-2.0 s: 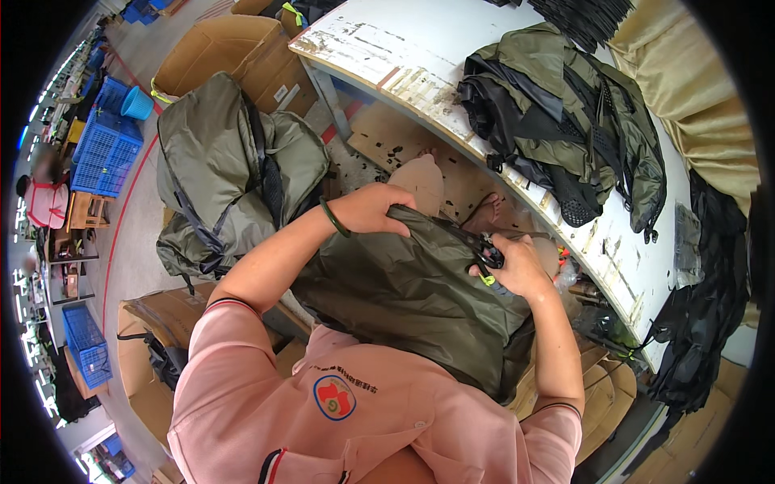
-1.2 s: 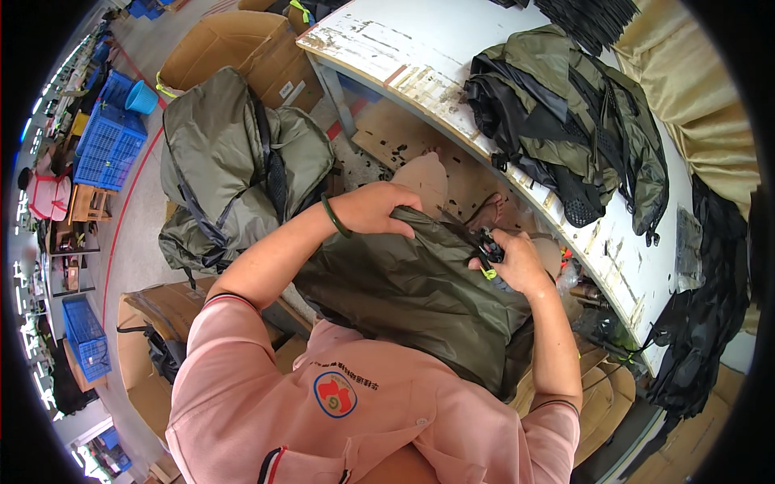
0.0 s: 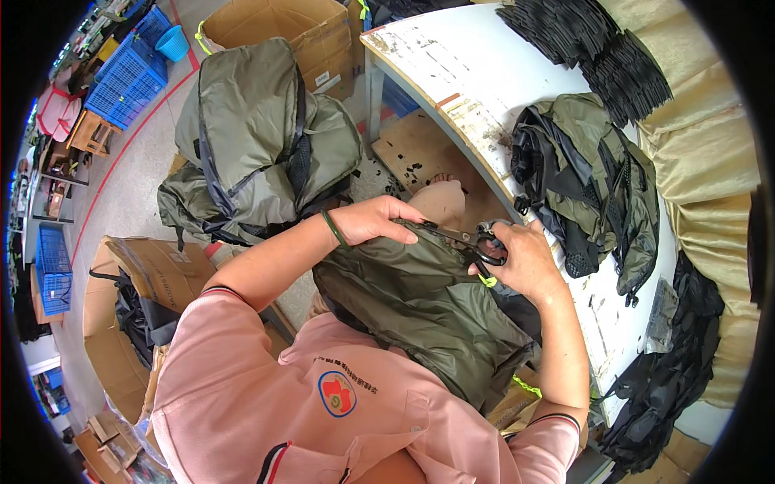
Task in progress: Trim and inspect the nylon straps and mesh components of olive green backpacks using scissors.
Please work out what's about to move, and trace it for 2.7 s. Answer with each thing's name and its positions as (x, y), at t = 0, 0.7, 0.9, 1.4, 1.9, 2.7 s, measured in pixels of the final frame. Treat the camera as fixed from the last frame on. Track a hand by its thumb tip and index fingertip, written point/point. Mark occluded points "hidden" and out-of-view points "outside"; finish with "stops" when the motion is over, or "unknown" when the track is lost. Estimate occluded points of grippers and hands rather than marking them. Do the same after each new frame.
olive green backpack: (421, 309) (422, 311) (422, 311) (418, 311) (419, 309) (501, 121)
left hand: (414, 242)/(430, 228) (415, 244)/(433, 232) (415, 247)/(435, 233) (411, 243)/(430, 230) (413, 248)/(434, 236) (440, 250)/(439, 237)

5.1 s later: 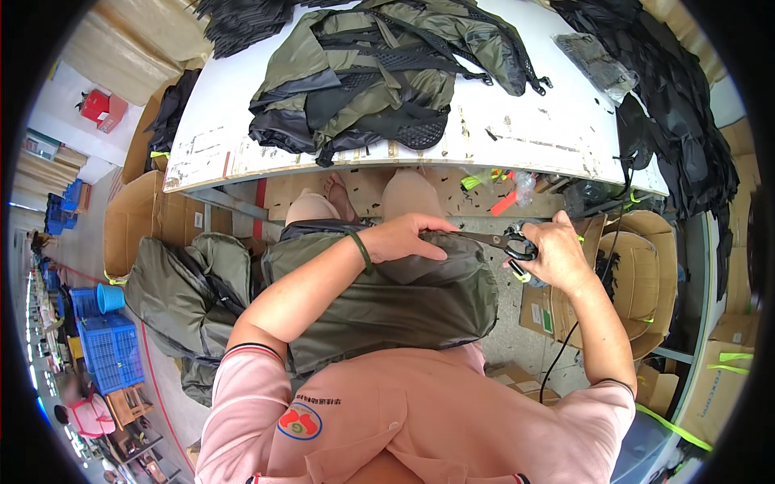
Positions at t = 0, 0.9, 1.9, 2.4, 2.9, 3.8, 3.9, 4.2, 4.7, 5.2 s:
black scissors with neon tag: (506, 243) (509, 224) (482, 249) (477, 241) (469, 242) (458, 247) (460, 247) (456, 245) (529, 215) (356, 216)
olive green backpack: (387, 296) (383, 296) (371, 307) (370, 305) (368, 305) (366, 309) (367, 310) (364, 310) (368, 282) (347, 299)
left hand: (444, 259)/(460, 236) (392, 246)/(393, 231) (399, 265)/(400, 259) (398, 262)/(399, 256) (398, 260)/(399, 253) (402, 265)/(406, 258) (402, 265)/(406, 258) (402, 264)/(404, 257) (304, 237)/(301, 234) (299, 245)/(301, 232)
right hand: (517, 264)/(534, 246) (495, 251)/(508, 241) (497, 267)/(507, 248) (497, 263)/(504, 237) (489, 260)/(496, 235) (478, 262)/(488, 244) (480, 261)/(488, 244) (478, 259)/(485, 242) (529, 225)/(540, 210) (368, 236)/(377, 204)

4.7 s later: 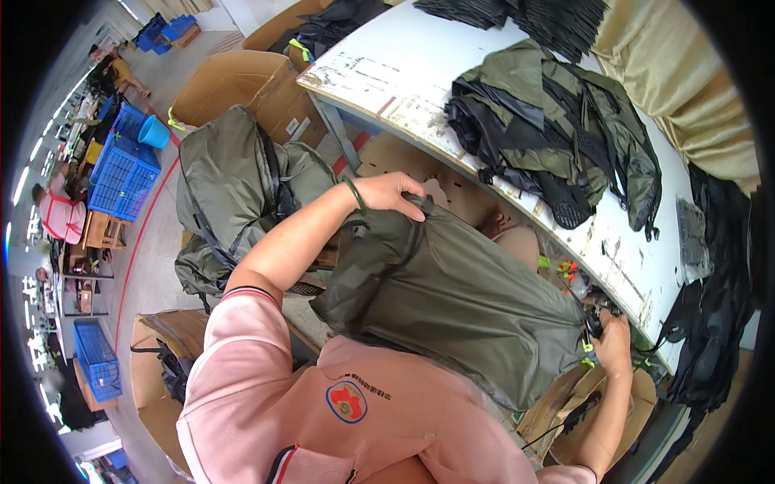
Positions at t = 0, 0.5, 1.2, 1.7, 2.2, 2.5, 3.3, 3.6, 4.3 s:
black scissors with neon tag: (591, 327) (485, 240) (469, 234) (486, 233) (486, 243) (466, 238) (467, 242) (468, 239) (618, 219)
olive green backpack: (448, 296) (407, 298) (390, 295) (351, 326) (336, 328) (364, 315) (343, 333) (345, 329) (237, 159)
left hand: (422, 222)/(418, 216) (419, 227)/(427, 217) (417, 229)/(425, 219) (434, 220)/(430, 227) (427, 208)/(433, 215) (407, 203)/(417, 214) (419, 206)/(431, 219) (414, 204)/(429, 216) (139, 208)/(126, 199)
right hand: (586, 334)/(600, 328) (484, 264)/(508, 245) (469, 257)/(492, 243) (473, 249)/(494, 233) (480, 260)/(498, 242) (467, 265)/(493, 242) (464, 270)/(489, 247) (467, 269)/(490, 247) (593, 214)/(609, 218)

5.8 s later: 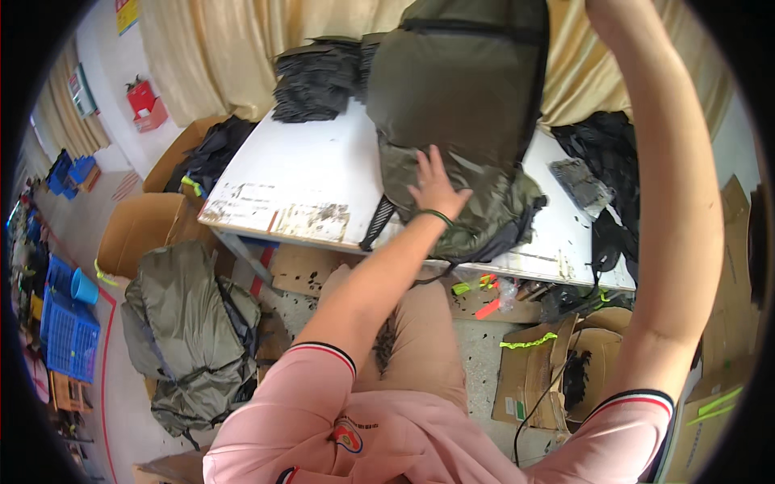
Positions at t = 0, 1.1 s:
olive green backpack: (458, 127) (435, 278)
left hand: (473, 197)/(433, 149) (293, 266)/(304, 262)
right hand: outside (667, 282)/(655, 291)

